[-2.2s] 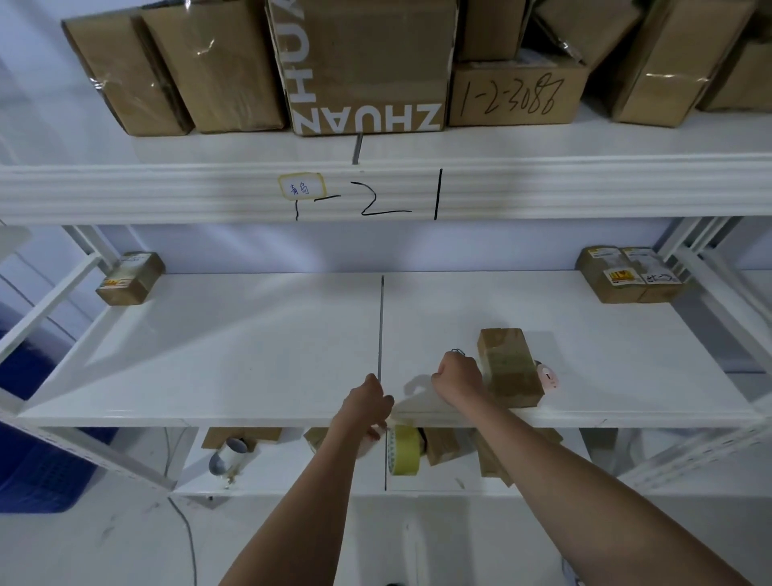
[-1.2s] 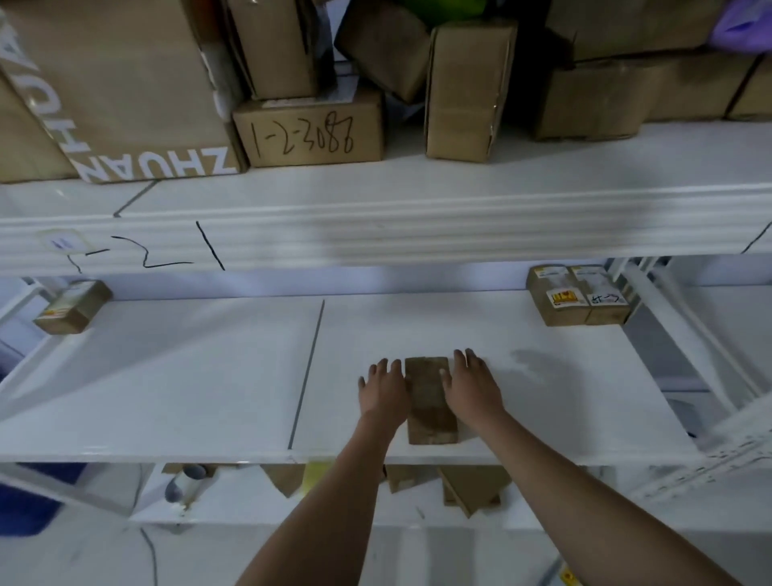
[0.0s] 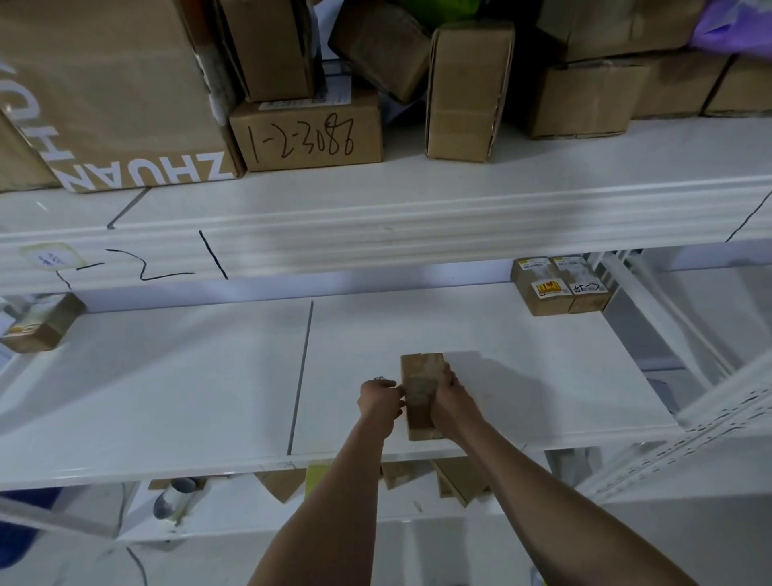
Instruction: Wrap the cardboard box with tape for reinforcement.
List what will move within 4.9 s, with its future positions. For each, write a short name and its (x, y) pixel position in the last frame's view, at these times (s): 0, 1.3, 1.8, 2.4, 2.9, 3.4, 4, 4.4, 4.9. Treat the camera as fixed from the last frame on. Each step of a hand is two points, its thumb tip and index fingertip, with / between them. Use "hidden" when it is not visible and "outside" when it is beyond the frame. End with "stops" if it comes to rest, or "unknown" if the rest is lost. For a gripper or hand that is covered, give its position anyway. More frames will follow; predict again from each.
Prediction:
small cardboard box with shipping label: (423, 395) (422, 395) (422, 393) (423, 394) (413, 374) (407, 350) (405, 352) (402, 345) (399, 347)
left hand: (399, 394)/(396, 388) (407, 394)/(404, 397) (403, 380)/(403, 401) (387, 395)/(399, 393) (402, 344)/(398, 364) (390, 317)/(394, 340) (394, 325)/(405, 336) (401, 336)/(397, 326) (403, 352)/(395, 331)
right hand: (429, 391)/(447, 364) (431, 389)/(449, 366) (431, 388)/(449, 366) (440, 393)/(446, 377) (424, 363)/(426, 357) (415, 312)/(418, 334) (414, 316)/(416, 330) (405, 332)/(402, 333) (404, 342)/(402, 336)

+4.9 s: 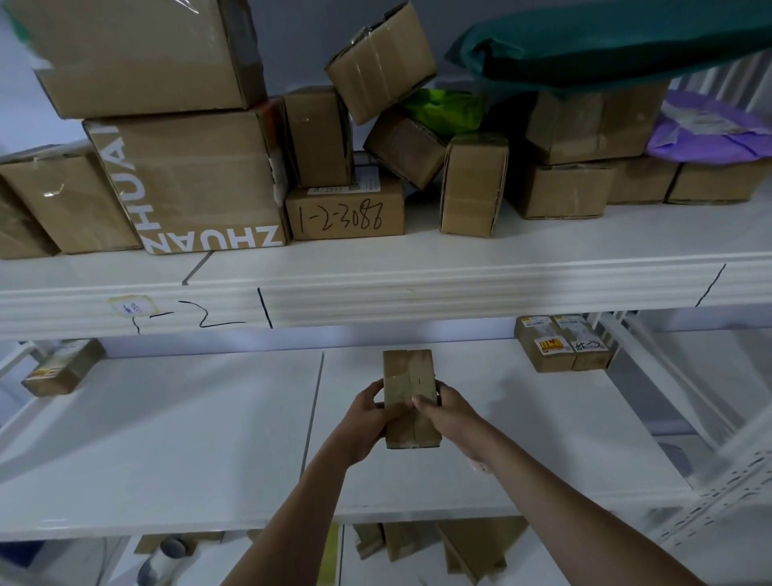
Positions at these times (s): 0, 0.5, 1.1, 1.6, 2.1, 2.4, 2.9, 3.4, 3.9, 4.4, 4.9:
small cardboard box with shipping label: (410, 398) (426, 389) (409, 383) (412, 378) (410, 389) (410, 396) (414, 398) stops
left hand: (414, 402)/(406, 382) (389, 382)/(395, 375) (398, 380)/(399, 370) (407, 367)/(407, 360) (401, 372)/(403, 376) (391, 365)/(405, 381) (393, 365)/(409, 387) (391, 368)/(413, 394) (393, 367)/(421, 393) (428, 380)/(416, 377) (400, 377)/(411, 388)
right hand: (415, 393)/(413, 387) (414, 385)/(445, 374) (421, 360)/(428, 362) (416, 362)/(420, 363) (417, 373)/(421, 379) (419, 365)/(415, 386) (430, 363)/(420, 384) (432, 359)/(416, 394) (438, 359)/(417, 394) (433, 366)/(436, 390) (436, 370)/(424, 386)

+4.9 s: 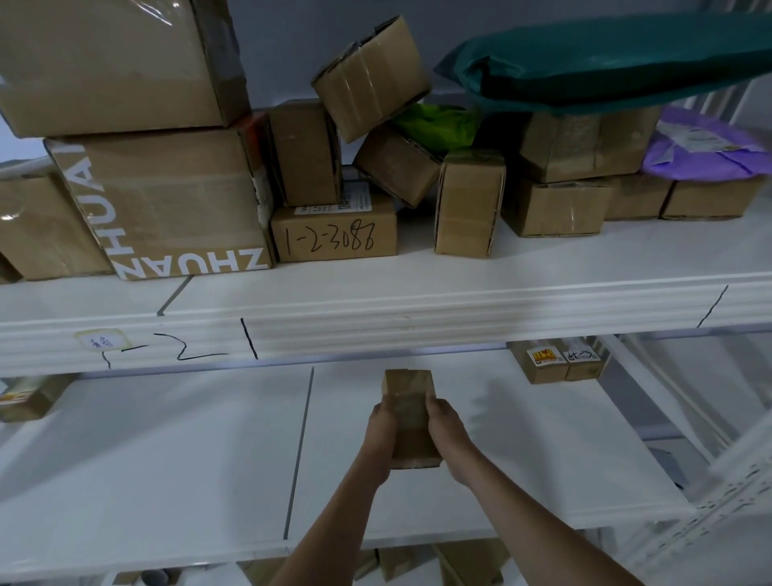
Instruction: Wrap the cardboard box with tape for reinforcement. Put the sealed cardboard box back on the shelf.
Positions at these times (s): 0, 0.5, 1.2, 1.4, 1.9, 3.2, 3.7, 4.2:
small cardboard box with shipping label: (411, 418) (412, 422) (414, 427) (406, 454) (293, 536) outside outside outside
left hand: (393, 395)/(404, 406) (395, 392)/(402, 414) (409, 405)/(374, 397) (371, 434)/(345, 421) (224, 541)/(196, 511) outside outside outside
right hand: (430, 388)/(418, 404) (420, 389)/(422, 411) (425, 387)/(420, 397) (403, 413)/(391, 390) (300, 468)/(276, 435) outside outside (24, 427)/(36, 431)

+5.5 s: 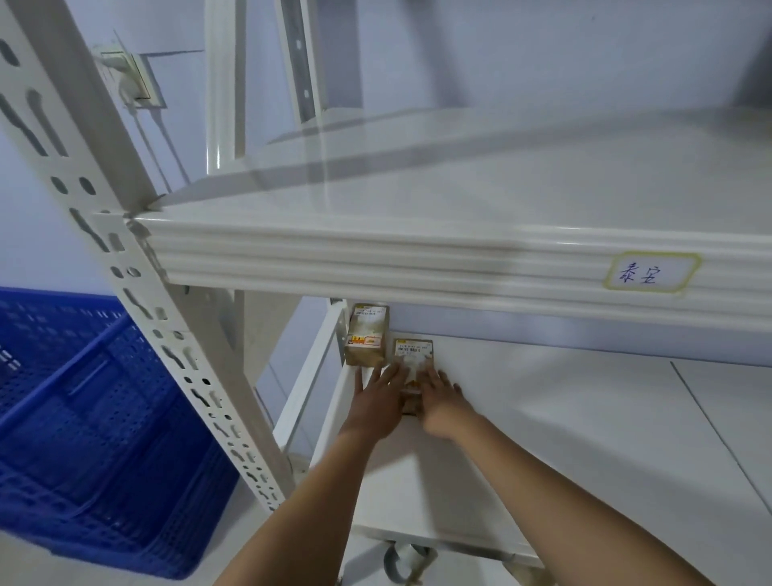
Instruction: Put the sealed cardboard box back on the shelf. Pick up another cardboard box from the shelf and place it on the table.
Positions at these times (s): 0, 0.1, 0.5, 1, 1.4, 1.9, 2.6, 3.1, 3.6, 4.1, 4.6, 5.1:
small cardboard box with shipping label: (413, 372) (411, 363) (404, 339) (405, 337) (408, 347) stops
left hand: (398, 390)/(403, 363) (393, 383)/(406, 361) (383, 368)/(393, 336) (397, 356)/(398, 326) (513, 374)/(500, 347) outside outside outside outside outside outside outside
right hand: (421, 403)/(420, 365) (419, 392)/(418, 355) (407, 365)/(411, 332) (411, 356)/(424, 315) (530, 384)/(555, 355) outside outside outside outside outside outside outside

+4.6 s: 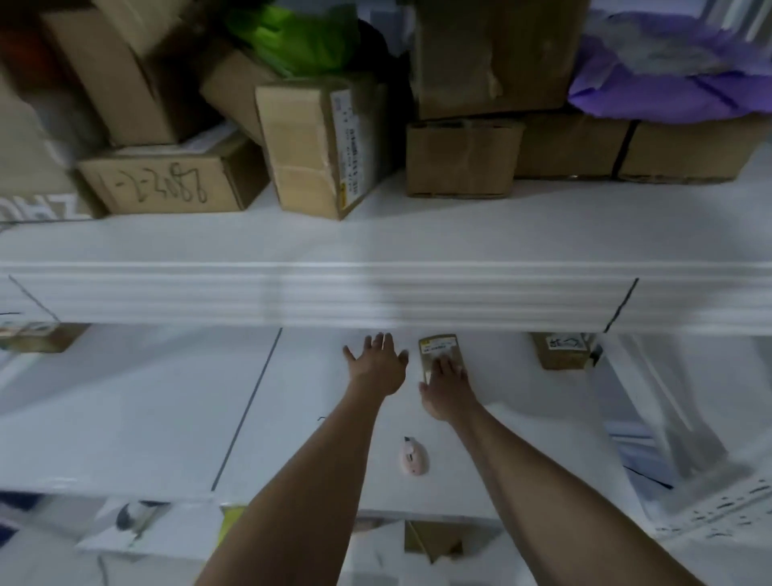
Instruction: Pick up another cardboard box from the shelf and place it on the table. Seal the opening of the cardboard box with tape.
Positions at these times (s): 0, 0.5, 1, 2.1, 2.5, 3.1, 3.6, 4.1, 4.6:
small cardboard box with orange and white label: (442, 360) (377, 389) (366, 400) (365, 439) stops
roll of yellowish packing tape: (230, 522) (230, 522) (230, 522) (230, 522) (230, 522) (230, 522) (230, 522) (229, 546) (232, 552)
small pink box cutter: (413, 457) hidden hidden hidden hidden (386, 391) (267, 431) (271, 465) (268, 473)
left hand: (403, 350)/(385, 333) (312, 369)/(305, 351) (303, 378)/(295, 358) (339, 432)/(341, 416) (337, 438)/(336, 419) (236, 470)/(236, 458) (208, 500)/(196, 508) (224, 531)/(224, 517) (236, 528)/(238, 529)
right hand: (421, 380)/(439, 356) (354, 409)/(365, 376) (340, 406)/(364, 374) (394, 430)/(407, 426) (414, 447)/(421, 444) (382, 399)/(393, 397) (255, 439)/(263, 439) (256, 471)/(264, 472) (254, 478)/(262, 476)

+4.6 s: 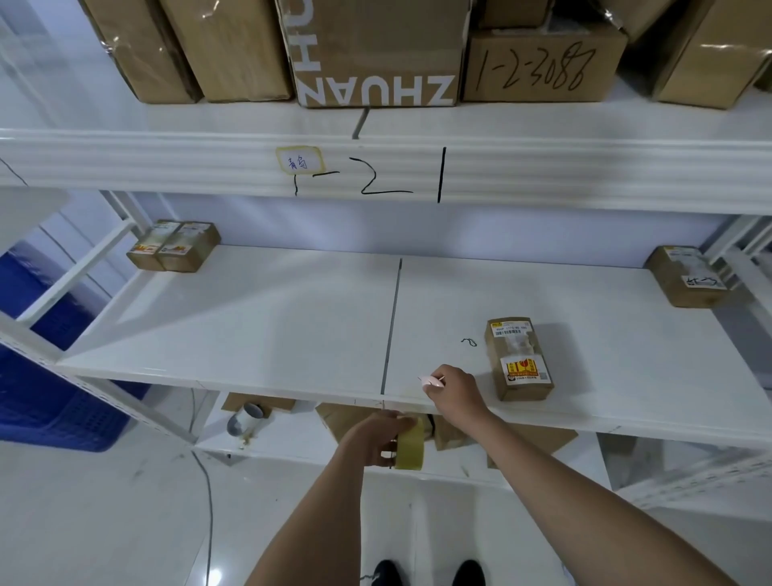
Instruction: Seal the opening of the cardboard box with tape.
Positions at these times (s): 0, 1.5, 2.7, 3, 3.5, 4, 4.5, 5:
roll of yellowish packing tape: (408, 443) (397, 483) (397, 498) (401, 496) (392, 513) stops
small pink box cutter: (432, 382) (418, 398) (414, 419) (414, 416) (407, 439) (402, 460) (396, 463) (409, 464)
left hand: (417, 423)/(413, 425) (413, 455)/(409, 453) (407, 466)/(402, 475) (409, 481)/(407, 472) (405, 485)/(402, 488) stops
right hand: (426, 384)/(430, 383) (415, 400)/(416, 403) (408, 421)/(410, 421) (406, 418)/(410, 418) (403, 442)/(407, 443) (404, 461)/(407, 464) (399, 462)/(399, 459) (421, 461)/(417, 460)

